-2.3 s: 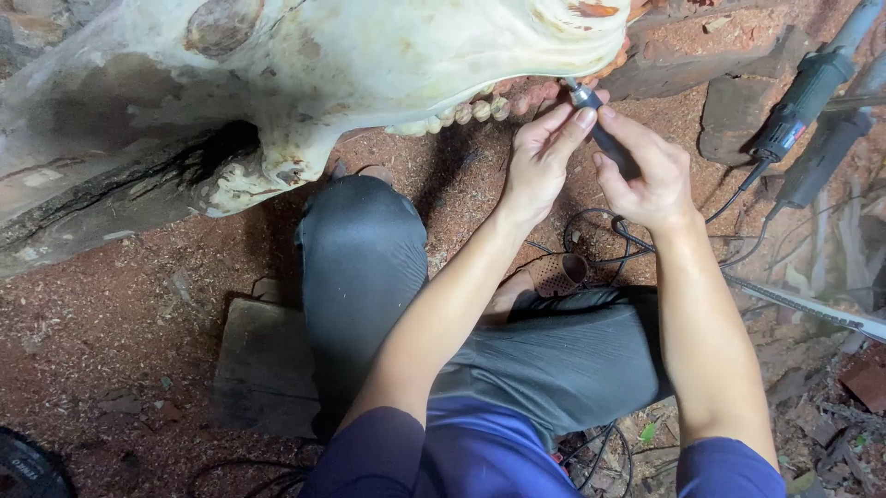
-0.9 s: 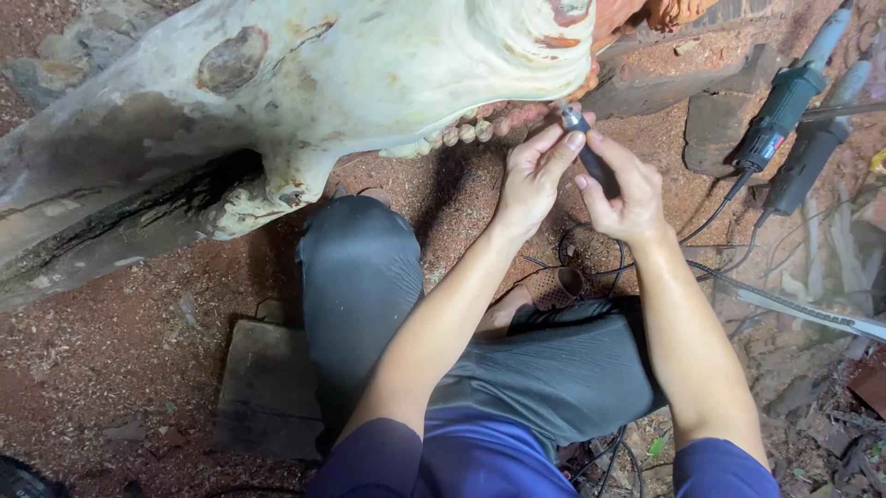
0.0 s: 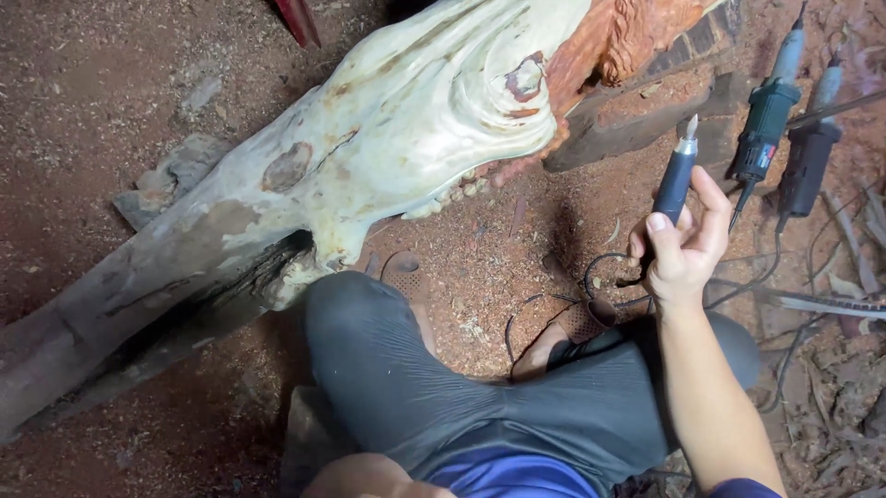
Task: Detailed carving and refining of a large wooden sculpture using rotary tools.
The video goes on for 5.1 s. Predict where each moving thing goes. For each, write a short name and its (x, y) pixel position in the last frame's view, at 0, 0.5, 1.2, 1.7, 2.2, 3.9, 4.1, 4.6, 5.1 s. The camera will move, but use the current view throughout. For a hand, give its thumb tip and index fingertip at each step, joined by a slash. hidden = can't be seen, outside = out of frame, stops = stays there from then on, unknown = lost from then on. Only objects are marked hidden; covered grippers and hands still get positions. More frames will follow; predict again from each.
dark pen-shaped rotary carving handpiece: (674, 184) (689, 187) (694, 175) (629, 126) (640, 144) (755, 157) (755, 160) (763, 158) (761, 172)
cigarette with orange filter: hidden hidden hidden hidden hidden hidden (549, 417) (537, 310) (532, 304)
right hand: (656, 217)/(700, 172) (669, 218)/(714, 175) (675, 211)/(720, 167) (615, 160)/(650, 106) (625, 168)/(668, 112) (719, 188)/(783, 146) (720, 191)/(784, 150) (734, 187)/(793, 142) (740, 181)/(742, 170)

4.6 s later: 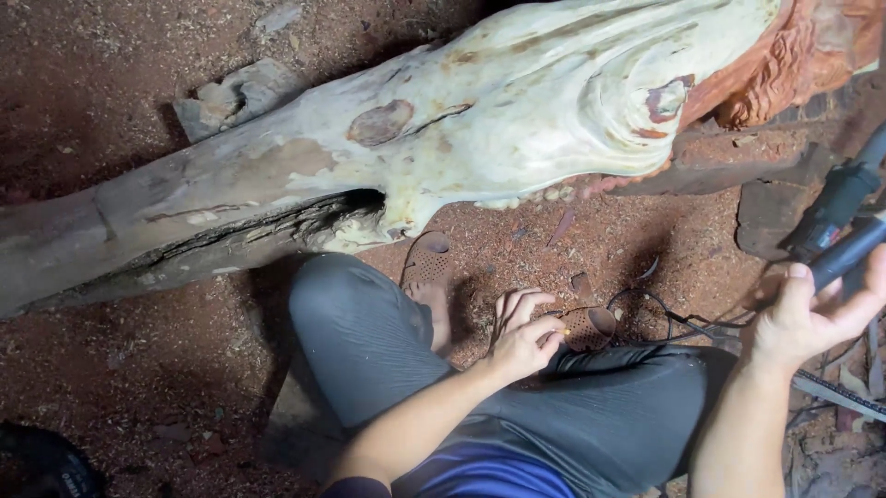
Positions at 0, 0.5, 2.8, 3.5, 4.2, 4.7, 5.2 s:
dark pen-shaped rotary carving handpiece: (844, 255) (842, 268) (841, 268) (704, 206) (680, 200) stops
left hand: (563, 332)/(559, 331) (556, 328)/(553, 327) outside (711, 218)/(702, 201) (682, 197)/(675, 186) stops
right hand: (802, 272)/(883, 249) (817, 271)/(822, 260) (807, 280)/(820, 263) (690, 225)/(697, 209) (675, 213)/(677, 194) stops

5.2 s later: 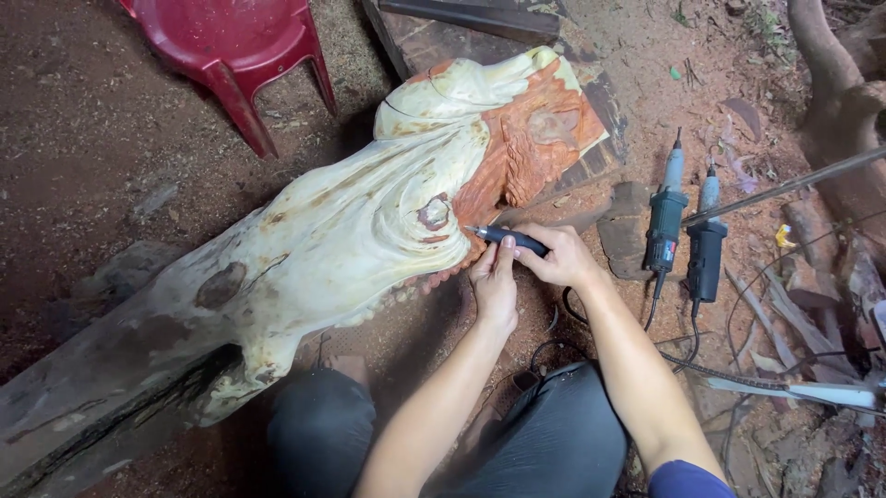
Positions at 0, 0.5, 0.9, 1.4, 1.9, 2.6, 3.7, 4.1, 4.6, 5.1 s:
dark pen-shaped rotary carving handpiece: (516, 241) (519, 234) (520, 228) (522, 231) (499, 234) (507, 215) (516, 206) (529, 209) (596, 231) (575, 227)
left hand: (510, 238)/(506, 229) (514, 231)/(510, 223) (519, 222)/(514, 216) (520, 225)/(516, 217) (497, 226)/(499, 218) (513, 213)/(511, 203) (518, 205)/(525, 203) (532, 206)/(538, 208) (531, 367)/(528, 369) (554, 229)/(566, 224)
right hand: (515, 250)/(510, 234) (522, 247)/(515, 230) (522, 241)/(516, 227) (523, 247)/(520, 221) (513, 246)/(498, 226) (518, 238)/(506, 207) (523, 232)/(510, 196) (529, 235)/(528, 191) (586, 260)/(617, 218) (575, 258)/(574, 206)

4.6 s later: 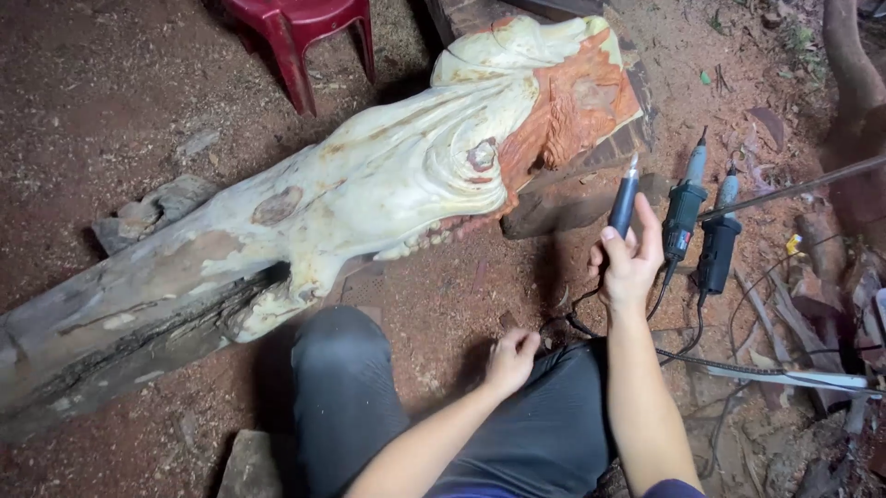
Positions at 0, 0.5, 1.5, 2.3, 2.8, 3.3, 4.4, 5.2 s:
dark pen-shaped rotary carving handpiece: (623, 205) (608, 195) (590, 146) (563, 174) (562, 173) (563, 173) (566, 176) (568, 169)
left hand: (540, 337)/(535, 341) (587, 196)/(594, 198) (575, 136)/(585, 144) (561, 154)/(570, 180) stops
right hand: (611, 230)/(645, 194) (604, 224)/(610, 174) (593, 169)/(576, 129) (558, 192)/(571, 153) (559, 190)/(571, 154) (560, 188)/(572, 152) (560, 192)/(574, 154) (563, 188)/(576, 147)

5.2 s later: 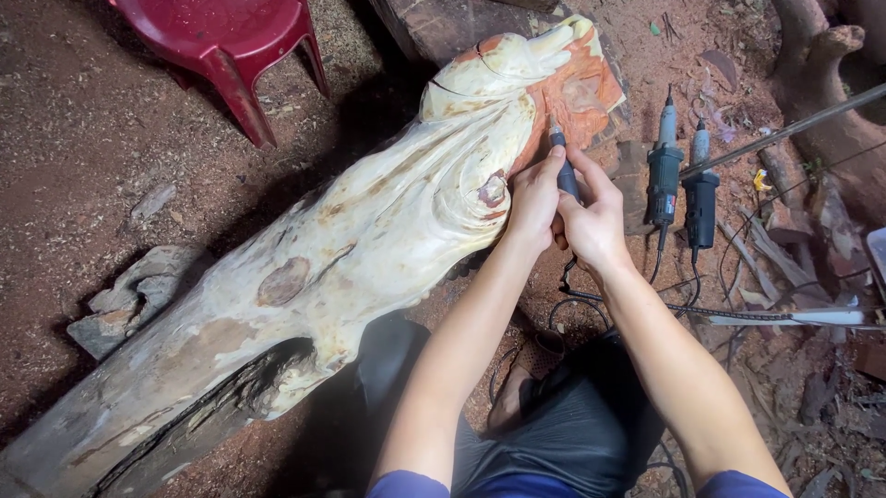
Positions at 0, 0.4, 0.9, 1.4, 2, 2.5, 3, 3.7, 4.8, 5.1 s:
dark pen-shaped rotary carving handpiece: (565, 169) (616, 234) (618, 279) (609, 286) (602, 286) (604, 288) (572, 313) (521, 322) (470, 314) (479, 332)
left hand: (558, 151)/(570, 173) (625, 219)/(627, 229) (636, 271)/(634, 284) (614, 280)/(615, 285) (607, 278)/(609, 281) (611, 283)/(615, 287) (568, 299)/(575, 291) (526, 318)/(530, 304) (472, 308)/(474, 293) (470, 316)/(474, 304)
right hand: (564, 192)/(571, 145) (607, 259)/(629, 215) (613, 302)/(629, 262) (604, 312)/(619, 272) (595, 310)/(610, 271) (592, 312)/(615, 268) (563, 336)/(574, 292) (509, 337)/(508, 329) (463, 333)/(463, 314) (488, 358)/(475, 310)

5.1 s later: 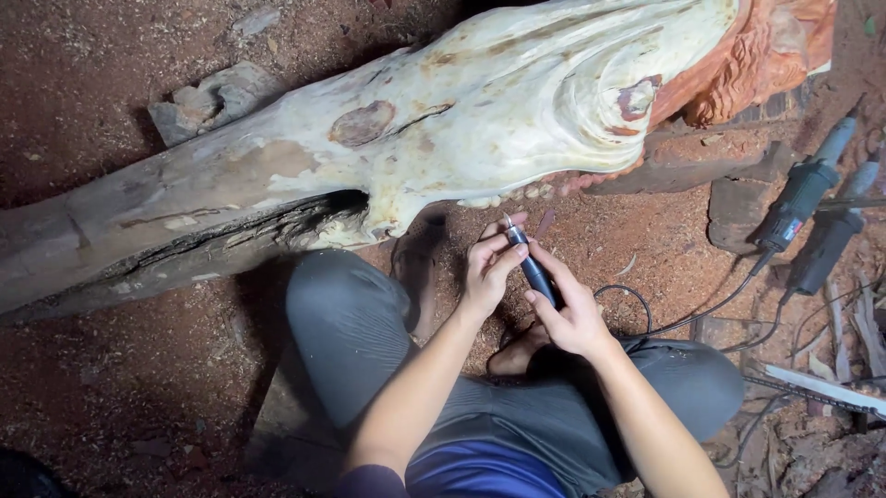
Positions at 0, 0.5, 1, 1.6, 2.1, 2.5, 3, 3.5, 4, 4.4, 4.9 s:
dark pen-shaped rotary carving handpiece: (532, 266) (520, 251) (527, 262) (478, 246) (481, 243) (475, 243) (478, 246) (512, 242) (514, 240) (516, 239) (518, 246)
left hand: (529, 246)/(537, 239) (521, 228)/(528, 225) (516, 240)/(526, 229) (475, 236)/(475, 223) (479, 235)/(480, 223) (474, 234)/(475, 225) (478, 236)/(478, 227) (515, 232)/(517, 225) (517, 233)/(515, 226) (520, 232)/(518, 225) (523, 234)/(526, 229)
right hand: (529, 293)/(536, 243) (519, 278)/(521, 231) (527, 290)/(519, 242) (470, 260)/(470, 240) (471, 255)/(473, 247) (464, 261)/(467, 252) (466, 257)/(470, 252) (503, 260)/(505, 247) (500, 255)/(504, 246) (499, 251)/(505, 241) (512, 262)/(531, 219)

